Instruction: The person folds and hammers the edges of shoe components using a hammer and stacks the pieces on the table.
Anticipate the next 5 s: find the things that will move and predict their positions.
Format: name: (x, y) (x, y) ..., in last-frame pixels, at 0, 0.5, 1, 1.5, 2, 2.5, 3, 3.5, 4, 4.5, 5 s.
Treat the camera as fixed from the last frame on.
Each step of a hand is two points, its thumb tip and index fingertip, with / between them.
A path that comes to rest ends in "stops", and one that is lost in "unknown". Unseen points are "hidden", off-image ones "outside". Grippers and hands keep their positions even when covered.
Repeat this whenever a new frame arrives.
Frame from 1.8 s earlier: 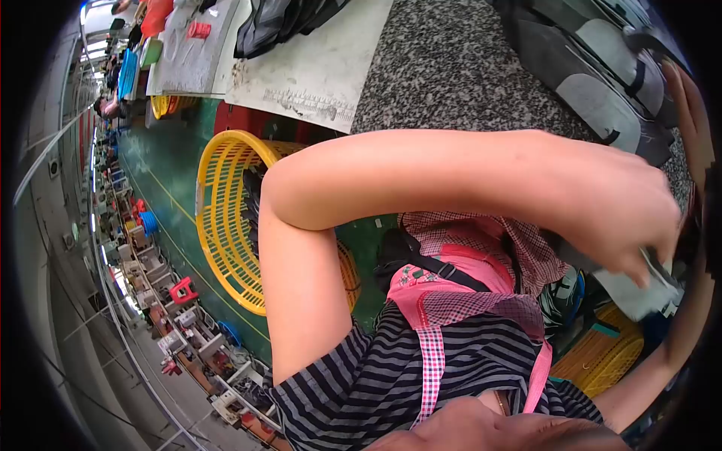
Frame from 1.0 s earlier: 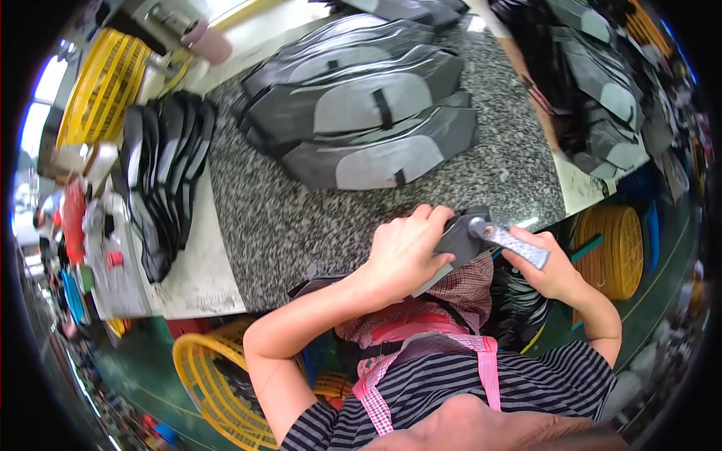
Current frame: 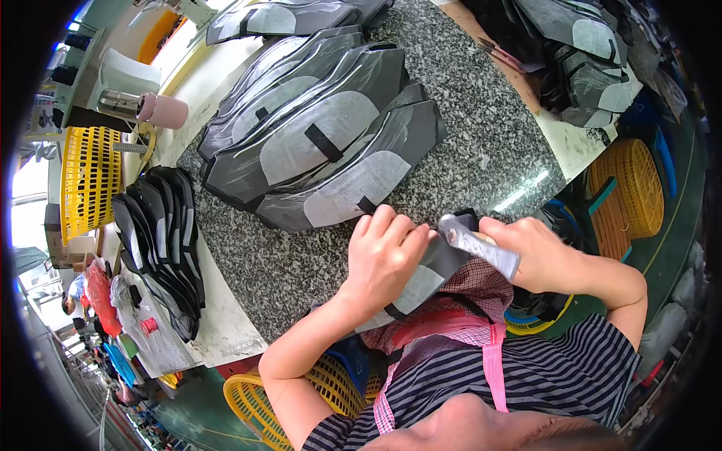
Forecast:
metal hammer with wooden handle: (476, 242) (483, 228) (463, 238) (459, 229) (455, 257) (452, 263) (477, 211) (486, 216) (459, 246) (452, 250) (433, 289)
gray shoe piece with black tab: (411, 289) (416, 292) (413, 295) (410, 298) (414, 296) (414, 300) (428, 267) (434, 270) (428, 278) (426, 278) (428, 272)
left hand: (424, 241)/(426, 230) (418, 257)/(423, 236) (414, 264)/(420, 246) (411, 265)/(409, 256) (407, 276)/(409, 259) (401, 289)/(408, 270) (420, 254)/(419, 238) (414, 270)/(422, 242) (404, 282)/(415, 262) (403, 288)/(399, 281) (395, 306)/(395, 292)
right hand: (489, 252)/(487, 235) (485, 244)/(482, 228) (476, 244)/(475, 231) (459, 250)/(468, 235) (463, 263)/(467, 249) (463, 268)/(454, 251) (478, 230)/(483, 215) (486, 241)/(481, 222) (466, 256)/(469, 245) (456, 271)/(458, 251) (438, 291)/(437, 272)

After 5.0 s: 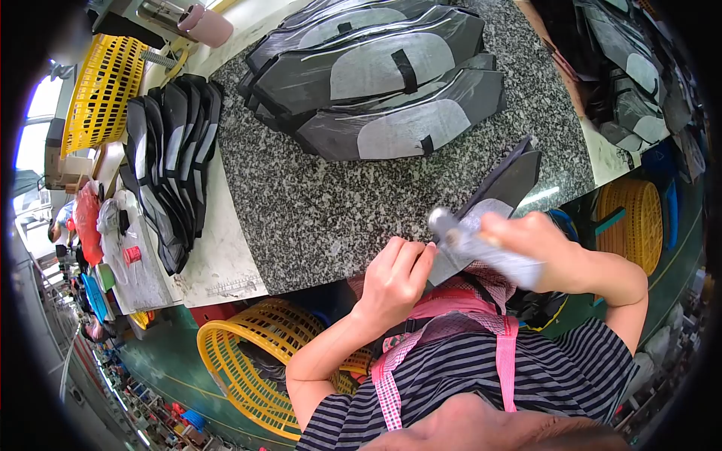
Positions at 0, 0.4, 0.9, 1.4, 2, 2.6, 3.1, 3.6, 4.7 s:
metal hammer with wooden handle: (479, 245) (508, 206) (520, 202) (492, 232) (475, 237) (479, 229) (461, 236) (448, 247) (606, 126)
gray shoe piece with black tab: (468, 231) (507, 195) (506, 203) (500, 204) (495, 202) (485, 202) (488, 203) (488, 203) (149, 145)
left hand: (426, 262)/(431, 245) (468, 217)/(471, 203) (456, 232)/(462, 213) (434, 244)/(445, 223) (422, 244)/(424, 232) (413, 248)/(405, 242) (410, 256)/(410, 239) (435, 283)/(438, 262) (157, 196)/(149, 161)
right hand: (486, 247)/(486, 228) (522, 223)/(523, 201) (521, 226)/(522, 205) (502, 239)/(508, 219) (491, 246)/(488, 226) (477, 258)/(477, 235) (467, 259)/(461, 236) (455, 257)/(461, 239) (609, 125)/(591, 145)

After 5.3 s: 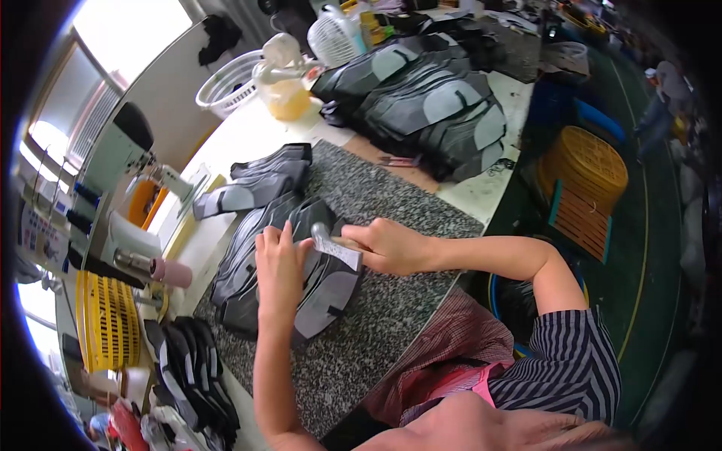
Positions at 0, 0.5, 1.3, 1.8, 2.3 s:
metal hammer with wooden handle: (342, 245) (345, 253) (308, 230) (311, 225) (436, 293)
gray shoe piece with black tab: (296, 268) (252, 270) (196, 363) (328, 387) (398, 355)
left hand: (302, 241)/(284, 222) (243, 261)/(240, 262) (206, 353)/(193, 350) (318, 364)/(309, 353) (395, 315)/(390, 300)
right hand: (344, 251)/(351, 246) (350, 259)/(366, 262) (305, 229)/(325, 244) (315, 234)/(326, 239) (437, 303)/(444, 297)

